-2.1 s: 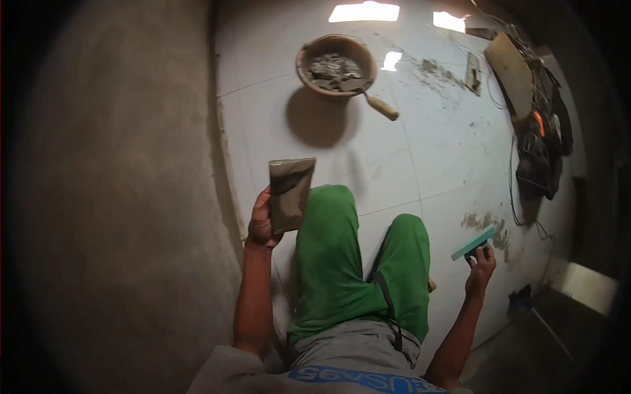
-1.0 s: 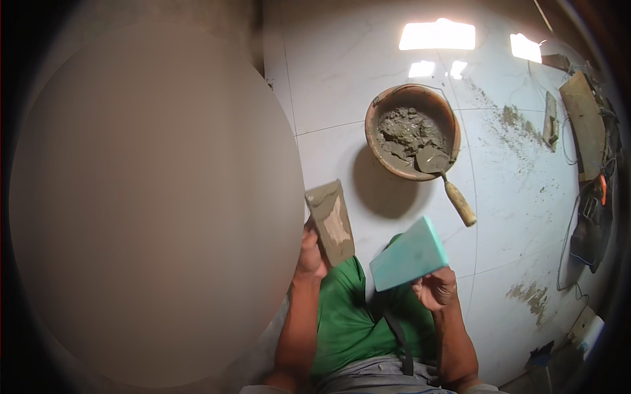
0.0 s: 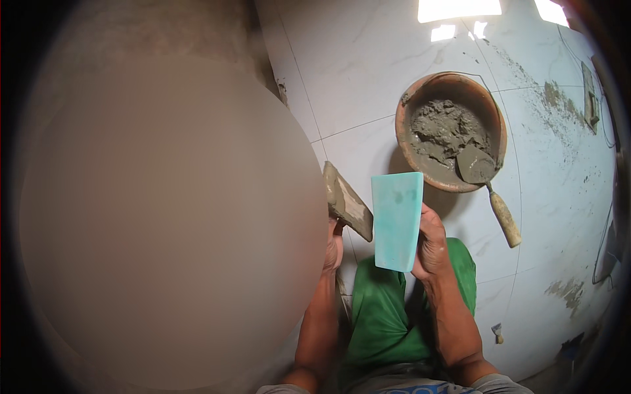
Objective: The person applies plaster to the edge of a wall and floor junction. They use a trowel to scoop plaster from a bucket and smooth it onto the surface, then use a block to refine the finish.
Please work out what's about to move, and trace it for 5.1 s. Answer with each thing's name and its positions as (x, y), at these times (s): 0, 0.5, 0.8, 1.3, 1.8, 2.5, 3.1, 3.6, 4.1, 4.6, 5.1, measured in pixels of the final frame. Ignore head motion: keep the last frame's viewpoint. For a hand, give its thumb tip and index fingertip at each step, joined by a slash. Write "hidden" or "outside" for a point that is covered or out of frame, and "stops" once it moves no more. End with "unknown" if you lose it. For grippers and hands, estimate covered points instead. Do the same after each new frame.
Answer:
wooden plastering float: (347, 201) (359, 267) (358, 322) (395, 348) (398, 319) (378, 339) (364, 358) (405, 320) (430, 206) (436, 199) (436, 199)
turquoise plastic float: (396, 221) (425, 264) (420, 290) (420, 308) (436, 310) (401, 356) (452, 337) (449, 309) (498, 294) (399, 240) (335, 142)
left hand: (333, 208)/(328, 185) (322, 247)/(316, 220) (330, 289)/(319, 261) (384, 309)/(377, 279) (384, 295)/(382, 282) (369, 304)/(398, 294) (339, 335)/(354, 286) (400, 298)/(403, 280) (420, 199)/(418, 189) (363, 206)/(357, 201) (355, 180)/(341, 179)
right hand: (415, 210)/(395, 198) (446, 256)/(425, 241) (441, 282)/(420, 273) (440, 302)/(420, 295) (458, 304)/(441, 302) (431, 346)/(421, 349) (462, 335)/(452, 322) (475, 313)/(450, 299) (508, 299)/(496, 273) (419, 229)/(397, 218) (340, 138)/(326, 131)

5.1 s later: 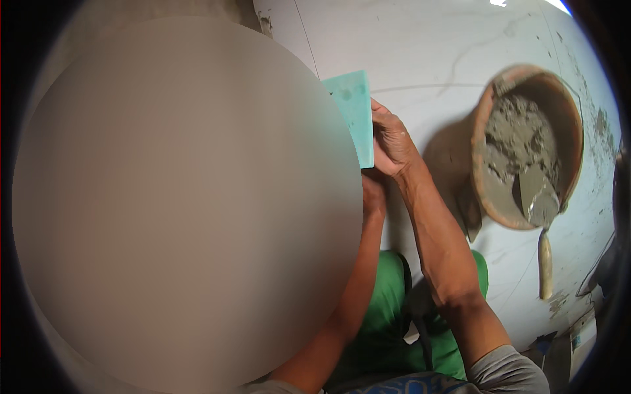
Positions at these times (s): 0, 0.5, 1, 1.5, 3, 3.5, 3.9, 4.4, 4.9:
turquoise plastic float: (353, 113) (287, 19) (271, 8) outside outside (287, 7) (292, 53) (280, 14) (346, 172)
right hand: (363, 109)/(338, 93) (290, 19)/(284, 15) (275, 43)/(272, 37) (271, 1)/(263, 0) outside outside (285, 31)/(275, 32) (272, 4)/(268, 3) (318, 134)/(300, 132)

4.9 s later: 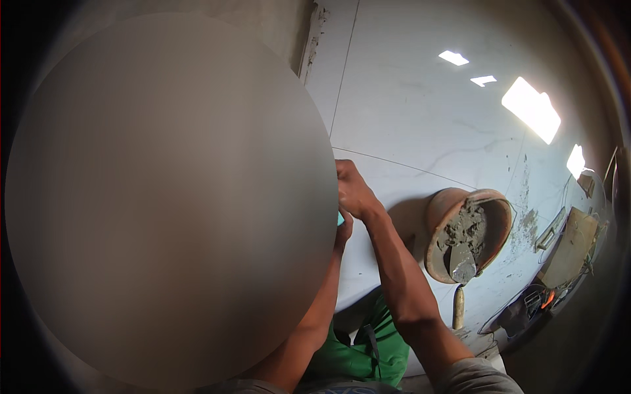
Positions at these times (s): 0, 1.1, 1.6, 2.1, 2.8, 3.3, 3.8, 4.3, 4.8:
turquoise plastic float: (340, 217) (400, 314) (417, 267) (374, 341) (363, 244) (379, 196) (384, 95) (384, 77) (354, 63)
orange plaster bucket: (468, 235) (468, 235) (468, 235) (468, 235) (473, 238) (517, 98) (523, 72) (527, 46) (529, 21)
wooden-handled trowel: (460, 284) (460, 284) (460, 284) (460, 284) (462, 277) (519, 157) (513, 147) (506, 139) (501, 132)
left hand: (344, 202)/(318, 195) (327, 266)/(319, 252) (326, 264)/(317, 252) (358, 329)/(366, 326) (359, 255)/(364, 238) (374, 206)/(378, 189) (376, 103)/(383, 95) (380, 84)/(384, 76) (354, 74)/(356, 67)
right hand: (326, 177)/(309, 167) (412, 314)/(418, 303) (401, 281)/(409, 276) (392, 354)/(389, 342) (457, 263)/(457, 244) (510, 137)/(506, 117) (501, 171)/(514, 166) (497, 175)/(512, 169) (487, 175)/(505, 168)

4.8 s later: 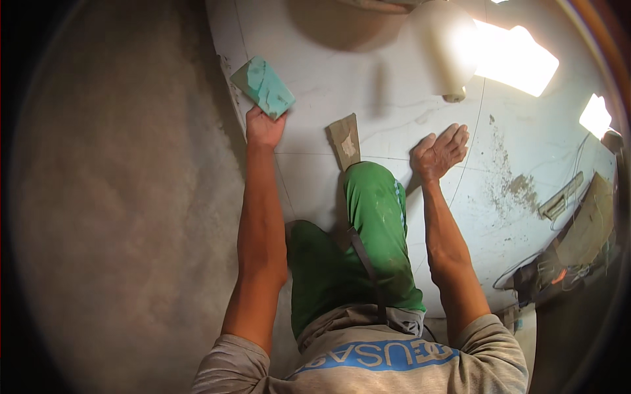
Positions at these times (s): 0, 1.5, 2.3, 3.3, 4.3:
turquoise plastic float: (262, 87) (286, 77) (284, 92) (289, 89) (284, 119)
wooden-handled trowel: (451, 84) (451, 84) (455, 10) outside (281, 47)
left hand: (263, 99)/(268, 87) (273, 85)/(284, 68) (272, 101)/(286, 82) (277, 95)/(289, 80) (271, 122)/(283, 114)
right hand: (434, 137)/(459, 126) (440, 136)/(464, 127) (467, 29)/(488, 67) outside (277, 75)/(286, 65)

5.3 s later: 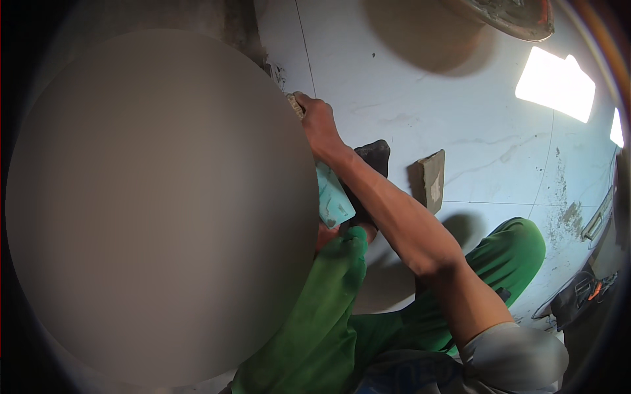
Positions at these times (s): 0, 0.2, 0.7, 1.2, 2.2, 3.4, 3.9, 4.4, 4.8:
turquoise plastic float: (333, 199) (324, 202) (324, 201) (308, 186) (312, 180) (330, 194) (322, 194) (321, 196) (339, 199)
wooden-handled trowel: (294, 103) (287, 109) (284, 87) (304, 13) (507, 1) (294, 96) (274, 81) (271, 62) (282, 41)
left hand: (323, 208)/(329, 199) (320, 217)/(326, 208) (322, 218)/(327, 211) (324, 198)/(322, 191) (320, 195)/(320, 178) (318, 203)/(322, 193) (321, 216)/(323, 197) (321, 213)/(320, 196) (309, 200)/(323, 184)
right hand: (292, 119)/(296, 106) (285, 122)/(287, 108) (282, 101)/(286, 85) (343, 29)/outside (529, 5)/(537, 31) (279, 108)/(284, 97) (260, 86)/(263, 79) (265, 73)/(271, 65) (287, 50)/(295, 44)

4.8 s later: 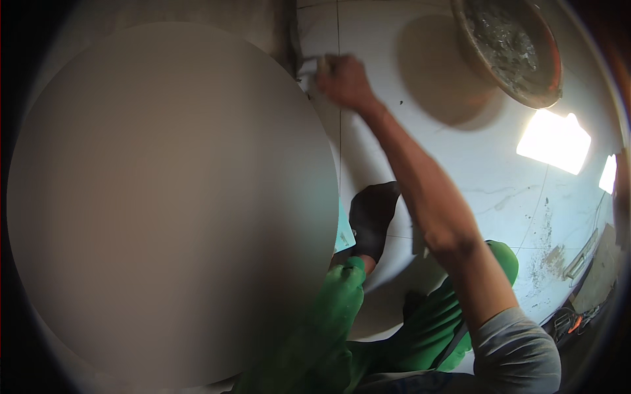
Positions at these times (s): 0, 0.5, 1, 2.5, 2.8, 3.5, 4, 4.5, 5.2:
turquoise plastic float: (344, 229) (343, 218) (339, 224) (328, 229) (331, 237) (330, 223) (328, 197) stops
wooden-handled trowel: (310, 62) (312, 72) (313, 59) (298, 125) (294, 119) (284, 105) (356, 68) (543, 79) (550, 81)
left hand: (316, 226)/(330, 211) (334, 232)/(334, 213) (319, 238)/(333, 215) (320, 235)/(329, 215) (318, 233)/(328, 215) (323, 241)/(327, 226) (324, 208)/(333, 197) (314, 206)/(326, 194) (322, 206)/(332, 194)
right hand: (320, 77)/(327, 71) (313, 85)/(317, 81) (314, 74)/(314, 71) (292, 149)/(301, 132) (302, 173)/(311, 153) (283, 121)/(289, 115) (389, 106)/(394, 69) (561, 80)/(568, 93) (569, 87)/(584, 110)

